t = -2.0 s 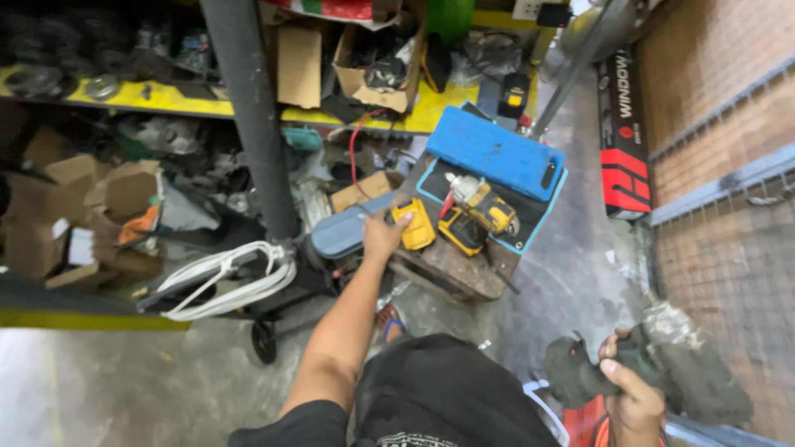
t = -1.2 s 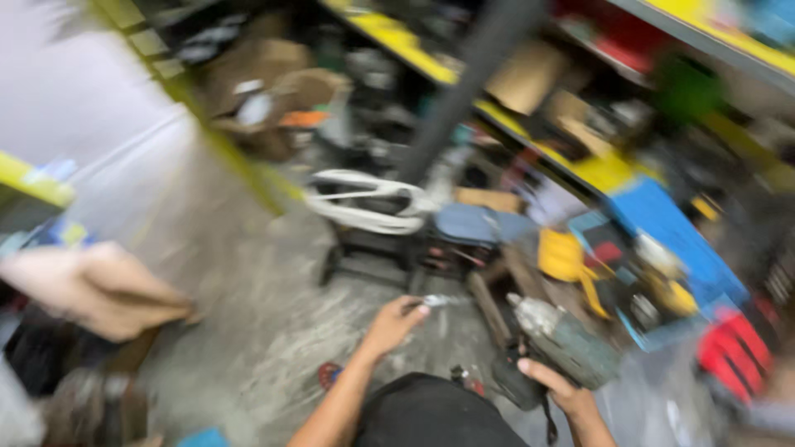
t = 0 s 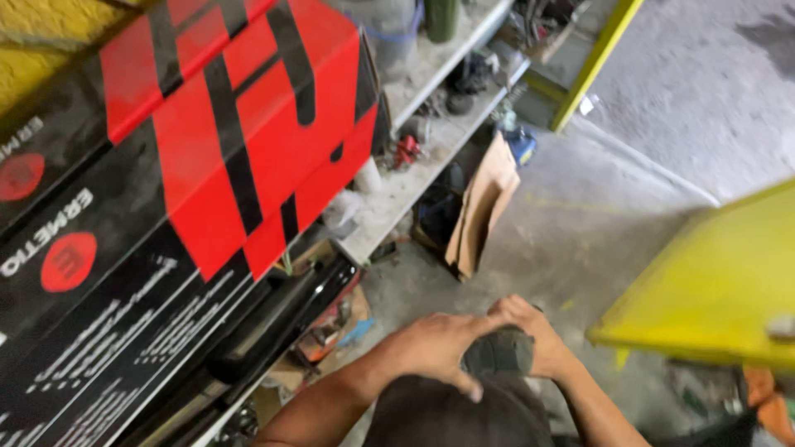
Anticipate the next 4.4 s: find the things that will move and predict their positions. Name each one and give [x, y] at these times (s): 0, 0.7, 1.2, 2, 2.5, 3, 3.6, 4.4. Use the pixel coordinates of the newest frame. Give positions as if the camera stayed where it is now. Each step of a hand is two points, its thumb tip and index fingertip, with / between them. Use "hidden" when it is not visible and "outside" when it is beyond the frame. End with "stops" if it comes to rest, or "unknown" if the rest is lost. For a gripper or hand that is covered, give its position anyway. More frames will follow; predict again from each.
green cordless impact wrench: [499, 354] [388, 187] [378, 193] [366, 202] [366, 202] [366, 202] [366, 202] hidden
small dark socket: [517, 375] [529, 214] [527, 169] [558, 182] [551, 238] [640, 180] [775, 32] outside
left hand: [480, 390]/[503, 314] [394, 199]/[377, 180] [387, 205]/[364, 198] [532, 224]/[524, 228] [530, 237]/[539, 241] [649, 179]/[645, 186] [772, 27]/[765, 37] outside
right hand: [494, 351]/[490, 326] [511, 210]/[515, 211] [512, 170]/[513, 171] [556, 187]/[546, 186] [571, 234]/[562, 225] [649, 174]/[637, 174] outside/[782, 17] outside

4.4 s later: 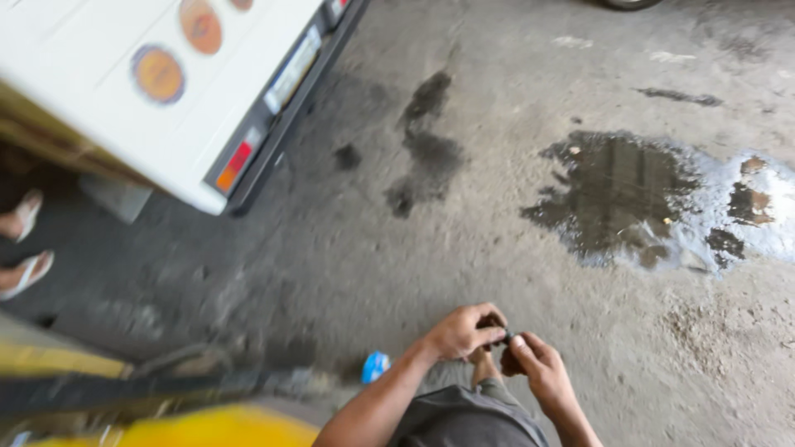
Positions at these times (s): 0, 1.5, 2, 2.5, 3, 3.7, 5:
small dark socket: [494, 329] outside outside outside outside outside outside
left hand: [500, 334]/[503, 329] outside outside outside outside outside outside
right hand: [516, 338]/[504, 344] outside outside outside outside outside outside

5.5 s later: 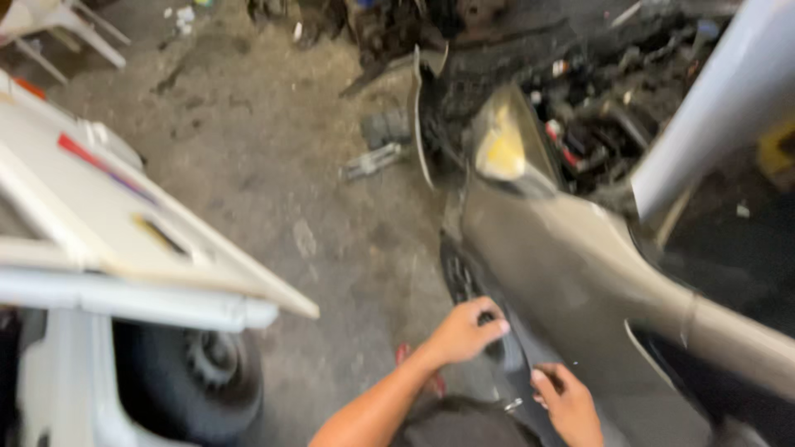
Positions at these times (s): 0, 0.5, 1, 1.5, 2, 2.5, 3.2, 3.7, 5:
small dark socket: [486, 319] [401, 129] [303, 120] [287, 1] outside outside [500, 25] [519, 13] hidden
small metal socket adapter: [550, 377] [434, 193] [370, 34] outside outside outside hidden hidden hidden
left hand: [503, 328]/[499, 322] [412, 129]/[410, 133] [321, 111]/[322, 120] outside/[301, 2] outside outside [505, 25]/[506, 29] [519, 14]/[520, 17] [502, 33]/[502, 36]
right hand: [538, 377]/[536, 373] [425, 194]/[426, 197] [360, 33]/[364, 39] outside outside outside [512, 44]/[515, 48] [517, 90]/[532, 90] [519, 92]/[520, 96]

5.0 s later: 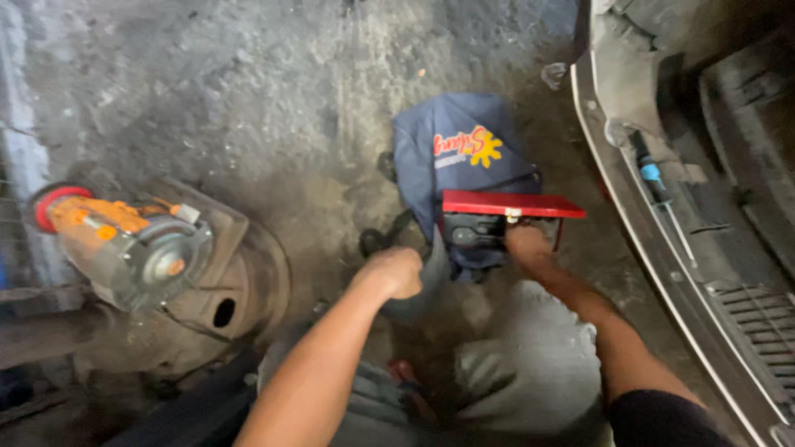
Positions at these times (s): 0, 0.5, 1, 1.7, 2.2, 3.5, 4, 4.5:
left hand: [409, 282]/[408, 277] [396, 292]/[396, 284] [389, 295]/[387, 286] [403, 283]/[404, 277] [471, 255]/[469, 257] [587, 53]/[573, 80] unknown
right hand: [510, 236]/[511, 233] [505, 231]/[505, 227] [495, 229]/[495, 226] [498, 249]/[497, 246] [568, 363]/[562, 355] outside unknown

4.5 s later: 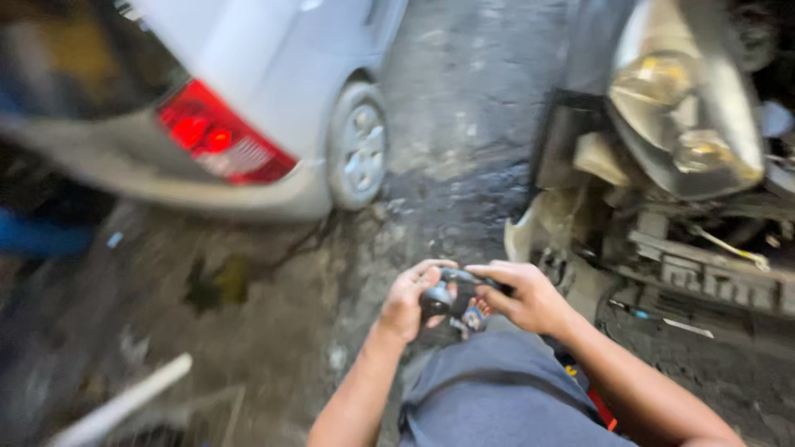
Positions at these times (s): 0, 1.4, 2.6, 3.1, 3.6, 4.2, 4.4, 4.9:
black ratchet wrench: [470, 281] [526, 58] [662, 29] outside outside outside outside outside
black socket extension bar: [435, 299] outside outside outside outside outside outside hidden
left hand: [433, 269]/[454, 270] outside outside outside outside outside outside outside
right hand: [484, 293]/[472, 273] [512, 45]/[528, 38] [748, 3]/outside outside outside outside outside outside

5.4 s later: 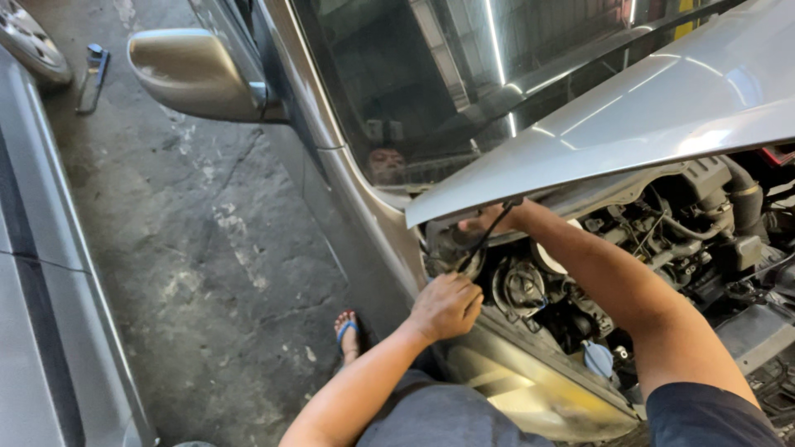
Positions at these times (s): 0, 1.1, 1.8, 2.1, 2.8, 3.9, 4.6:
left hand: [480, 298]/[477, 295] [477, 221]/[466, 214] [471, 222]/[457, 216] [471, 219]/[464, 219] [469, 224]/[464, 221] [469, 227]/[456, 221] [468, 219]/[457, 216]
right hand: [464, 226]/[457, 204] [456, 232]/[467, 212] [457, 238]/[464, 216] [464, 239]/[472, 218] [467, 244]/[471, 216] [467, 243]/[475, 223] [469, 237]/[465, 224]

